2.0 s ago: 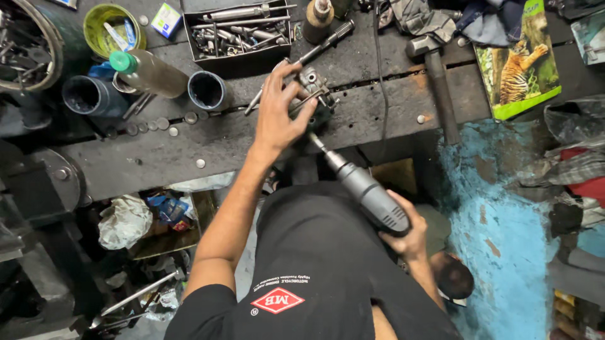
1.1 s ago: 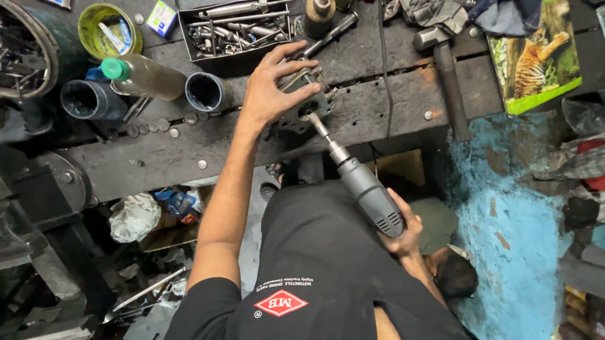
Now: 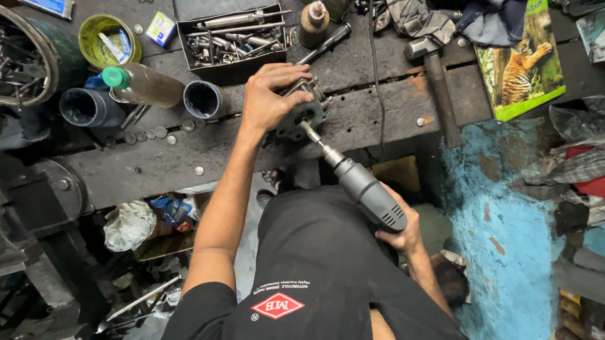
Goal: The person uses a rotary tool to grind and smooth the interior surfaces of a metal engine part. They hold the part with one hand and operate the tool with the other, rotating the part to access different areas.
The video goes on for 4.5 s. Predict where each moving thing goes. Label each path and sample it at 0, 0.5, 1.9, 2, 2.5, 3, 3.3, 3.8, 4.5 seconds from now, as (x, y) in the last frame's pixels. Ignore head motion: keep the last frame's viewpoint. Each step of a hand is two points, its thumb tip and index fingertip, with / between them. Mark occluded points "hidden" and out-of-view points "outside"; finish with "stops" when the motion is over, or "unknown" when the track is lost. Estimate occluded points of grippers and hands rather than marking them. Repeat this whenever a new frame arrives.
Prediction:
gray electric drill with grinding bit: (366, 190) (364, 187) (350, 194) (349, 195) (350, 196) (350, 195) (352, 195) (416, 187) (366, 197)
left hand: (312, 99)/(308, 74) (310, 97)/(306, 73) (307, 94)/(301, 68) (307, 95)/(302, 69) (305, 95)/(299, 67) (305, 93)/(299, 65) (306, 95)/(301, 69) (312, 100)/(313, 74) (318, 97)/(319, 80)
right hand: (378, 234)/(382, 185) (380, 234)/(382, 185) (353, 223)/(372, 186) (351, 224)/(371, 187) (351, 226)/(371, 187) (351, 226)/(374, 187) (353, 226)/(376, 187) (403, 231)/(418, 217) (376, 227)/(384, 190)

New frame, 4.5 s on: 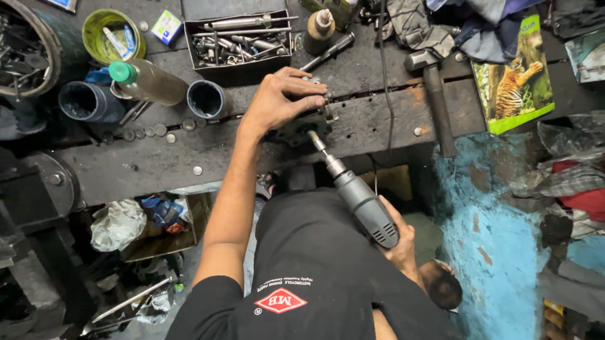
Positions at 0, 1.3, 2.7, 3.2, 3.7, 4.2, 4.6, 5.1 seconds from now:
gray electric drill with grinding bit: (363, 204) (354, 203) stops
left hand: (321, 104)/(323, 88) (315, 97)/(318, 84) (316, 91)/(318, 79) stops
right hand: (372, 233)/(381, 197) (364, 232)/(373, 199) (361, 228)/(370, 199) (358, 227)/(370, 201) (354, 233)/(368, 204) (353, 229)/(367, 205) (351, 236)/(368, 204) (351, 241)/(365, 206)

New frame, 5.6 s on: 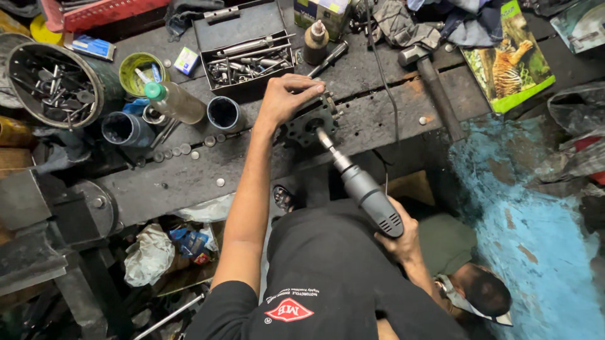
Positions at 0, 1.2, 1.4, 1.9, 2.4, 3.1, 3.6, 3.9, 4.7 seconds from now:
gray electric drill with grinding bit: (369, 195) (445, 185) (432, 185) (393, 189) (383, 183) (416, 127) (290, 95) (321, 179) (408, 146)
metal engine cylinder head: (309, 121) (320, 126) (323, 124) (321, 136) (324, 138) (328, 138) (328, 146) (331, 137) (328, 135)
left hand: (320, 91)/(319, 83) (327, 135)/(334, 99) (307, 115)/(289, 95) (327, 177)/(286, 127) (323, 174)/(287, 131) (330, 171)/(296, 134) (324, 174)/(294, 137) (324, 166)/(294, 135) (327, 171)/(296, 131)
right hand: (376, 234)/(385, 197) (428, 229)/(429, 216) (416, 230)/(418, 217) (403, 234)/(413, 188) (399, 227)/(403, 175) (463, 160)/(440, 115) (324, 100)/(330, 72) (347, 218)/(330, 160) (444, 189)/(420, 125)

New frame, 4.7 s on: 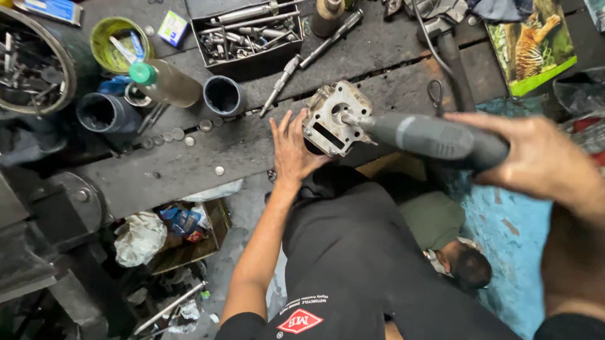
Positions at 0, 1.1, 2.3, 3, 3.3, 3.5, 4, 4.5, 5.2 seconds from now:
gray electric drill with grinding bit: (430, 138) (419, 151) (414, 207) (414, 190) (409, 183) (410, 175) (424, 166) (411, 178) (449, 144)
metal engine cylinder head: (337, 118) (334, 123) (340, 112) (342, 85) (345, 90) stops
left hand: (333, 156)/(303, 115) (331, 158)/(303, 117) (332, 139)/(326, 96) (332, 97)/(325, 72) (339, 112)/(326, 81) stops
right hand: (466, 185)/(445, 117) (458, 186)/(436, 128) (422, 239)/(439, 207) (415, 226)/(441, 192) (411, 220)/(434, 184) (414, 214)/(433, 176) (424, 207)/(427, 188) (411, 215)/(434, 180) (465, 192)/(459, 167)

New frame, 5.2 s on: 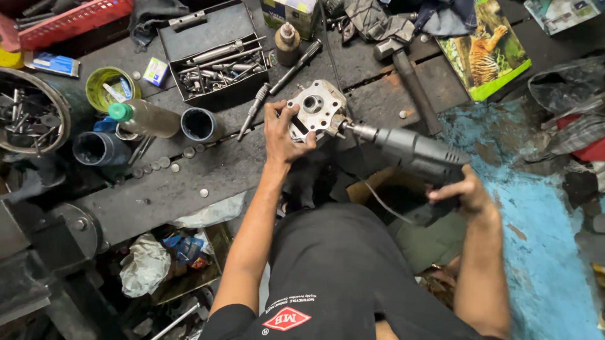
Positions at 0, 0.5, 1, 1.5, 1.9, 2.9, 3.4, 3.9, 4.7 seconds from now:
gray electric drill with grinding bit: (419, 153) (407, 164) (384, 185) (395, 180) (424, 149) (417, 167) (400, 173) (391, 184) (417, 172)
left hand: (313, 132)/(295, 107) (310, 126)/(294, 105) (308, 123)/(291, 103) (313, 133)/(295, 107) (319, 138)/(299, 110) (324, 140)/(303, 110) (336, 139)/(309, 109) (336, 137)/(312, 110) (337, 144)/(293, 113)
right hand: (438, 197)/(431, 173) (414, 204)/(410, 189) (376, 221)/(382, 212) (404, 223)/(413, 181) (451, 191)/(440, 168) (433, 209)/(431, 182) (396, 203)/(395, 195) (379, 216)/(382, 209) (419, 205)/(417, 191)

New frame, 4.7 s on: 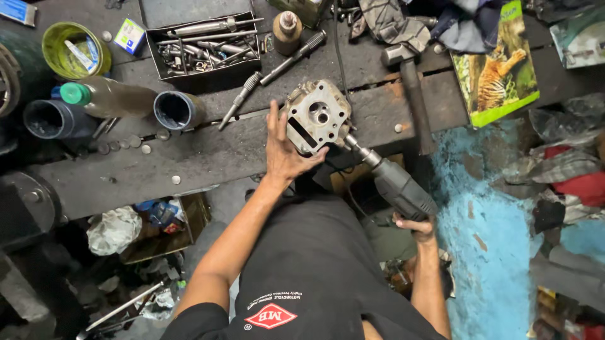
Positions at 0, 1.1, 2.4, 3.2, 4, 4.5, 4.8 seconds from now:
gray electric drill with grinding bit: (401, 187) (411, 178) (344, 212) (308, 210) (340, 209) (334, 226) (324, 223)
metal engine cylinder head: (316, 116) (301, 114) (264, 142) (267, 137) (269, 133) stops
left hand: (326, 149)/(284, 114) (301, 140)/(273, 126) (254, 159)/(234, 125) (256, 150)/(239, 114) (257, 144)/(242, 110) (263, 147)/(246, 117) (262, 147)/(247, 114)
right hand: (396, 220)/(397, 206) (424, 217)/(419, 208) (352, 255)/(354, 234) (289, 235)/(291, 227) (350, 249)/(359, 216) (337, 263)/(352, 228) (318, 251)/(336, 225)

